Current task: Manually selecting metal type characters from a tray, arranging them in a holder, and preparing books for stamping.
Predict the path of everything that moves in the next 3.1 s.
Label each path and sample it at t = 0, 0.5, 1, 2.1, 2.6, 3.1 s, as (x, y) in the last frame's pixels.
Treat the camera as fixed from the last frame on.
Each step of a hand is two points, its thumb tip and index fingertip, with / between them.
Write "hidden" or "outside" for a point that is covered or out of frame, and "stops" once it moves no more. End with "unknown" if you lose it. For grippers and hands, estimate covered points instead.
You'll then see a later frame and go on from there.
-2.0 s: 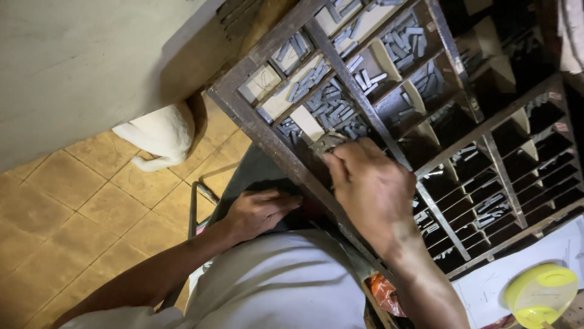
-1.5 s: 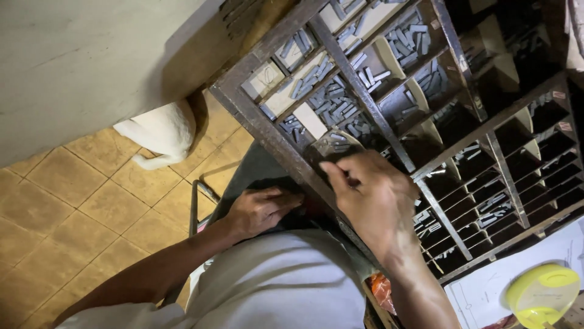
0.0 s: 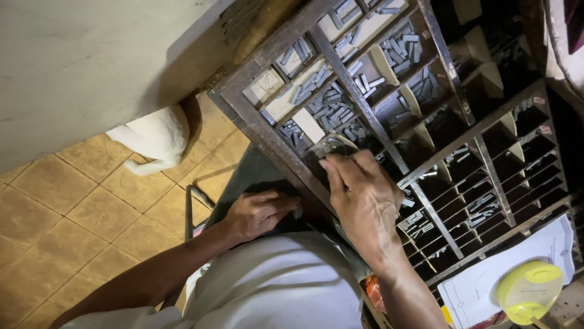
small metal type pieces: hidden hidden (367, 245) (411, 284) (424, 302) (429, 306)
left hand: (288, 204)/(302, 201) (294, 224)/(311, 223) (357, 261)/(378, 269) (403, 281)/(425, 284) (410, 290)/(433, 294) (421, 297)/(444, 298)
right hand: (322, 165)/(327, 164) (347, 174)/(344, 173) (377, 232)/(371, 222) (413, 288)/(426, 273) (425, 311)/(432, 307) (429, 311)/(437, 305)

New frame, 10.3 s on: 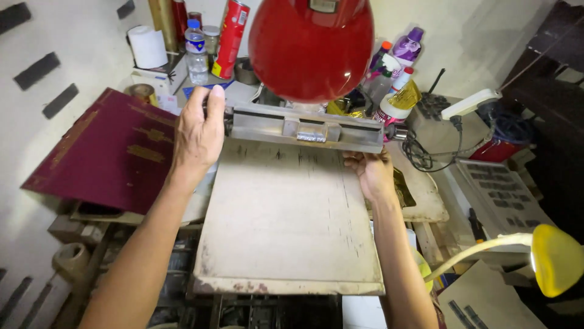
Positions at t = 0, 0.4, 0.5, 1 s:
small metal type pieces: (311, 137) (312, 141) (310, 143) (300, 157)
metal type holder bar with black knobs: (306, 129) (307, 132) (307, 133) (300, 144)
left hand: (219, 87)/(223, 101) (205, 82)/(225, 105) (203, 86)/(225, 110) (204, 115)/(224, 132)
right hand: (363, 141)/(359, 140) (367, 141)/(362, 138) (378, 140)/(371, 134) (398, 146)/(380, 142)

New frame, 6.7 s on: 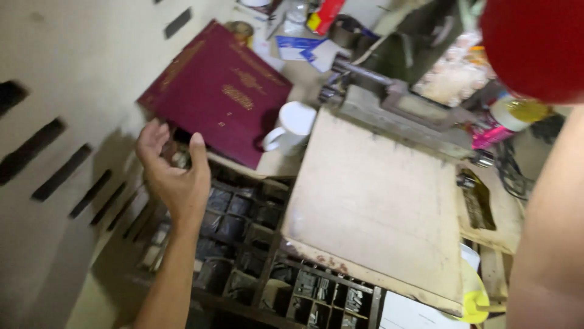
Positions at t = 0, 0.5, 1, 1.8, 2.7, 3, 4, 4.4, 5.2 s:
maroon book cover with gold lettering: (222, 93) (200, 105) (151, 288) (306, 277) (293, 293) (289, 287) (209, 284) (206, 291) (235, 267)
left hand: (200, 132)/(171, 118) (163, 121)/(158, 137) outside outside outside outside outside/(105, 306) outside/(96, 281) (81, 312)/(103, 265)

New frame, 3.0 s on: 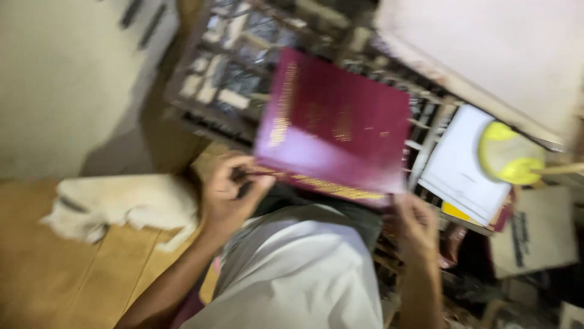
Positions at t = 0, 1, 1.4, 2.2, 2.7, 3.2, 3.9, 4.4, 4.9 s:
maroon book cover with gold lettering: (336, 126) (255, 108) (256, 105) (293, 73) (304, 66) (301, 64) (331, 59) (410, 18) outside
left hand: (265, 178)/(250, 156) (148, 126)/(148, 110) (129, 104)/(134, 61) (131, 37)/outside (121, 7)/(138, 2) outside (240, 248)/(138, 69) (263, 43)/(323, 16) outside
right hand: (396, 194)/(391, 208) (355, 166)/(350, 156) (341, 194)/(341, 185) (343, 190)/(346, 178) (343, 190)/(351, 193) (346, 190)/(349, 184) (461, 175)/(451, 152) (570, 162)/(579, 133) outside

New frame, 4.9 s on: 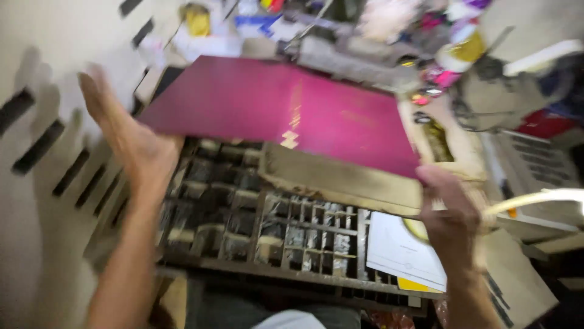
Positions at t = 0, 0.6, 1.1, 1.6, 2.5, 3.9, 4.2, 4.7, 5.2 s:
maroon book cover with gold lettering: (292, 108) (292, 113) (283, 117) (300, 113) (309, 118) (289, 114) (291, 91) (283, 52) (282, 54)
worn cream sliding press platen: (342, 178) (342, 178) (342, 178) (342, 178) (342, 178) (353, 204) (349, 165) (347, 118) (348, 117)
left hand: (186, 99)/(93, 69) (209, 158)/(196, 146) (254, 189)/(256, 175) (293, 182)/(313, 165) (285, 184)/(311, 170) (324, 166)/(334, 162) (324, 135)/(330, 130) (338, 112)/(332, 96) (339, 116)/(333, 93)
right hand: (423, 184)/(420, 170) (417, 180)/(410, 166) (393, 195)/(396, 176) (393, 198)/(397, 183) (420, 191)/(417, 179) (418, 191)/(420, 174) (418, 151)/(421, 139) (408, 107)/(412, 101) (407, 107)/(411, 100)

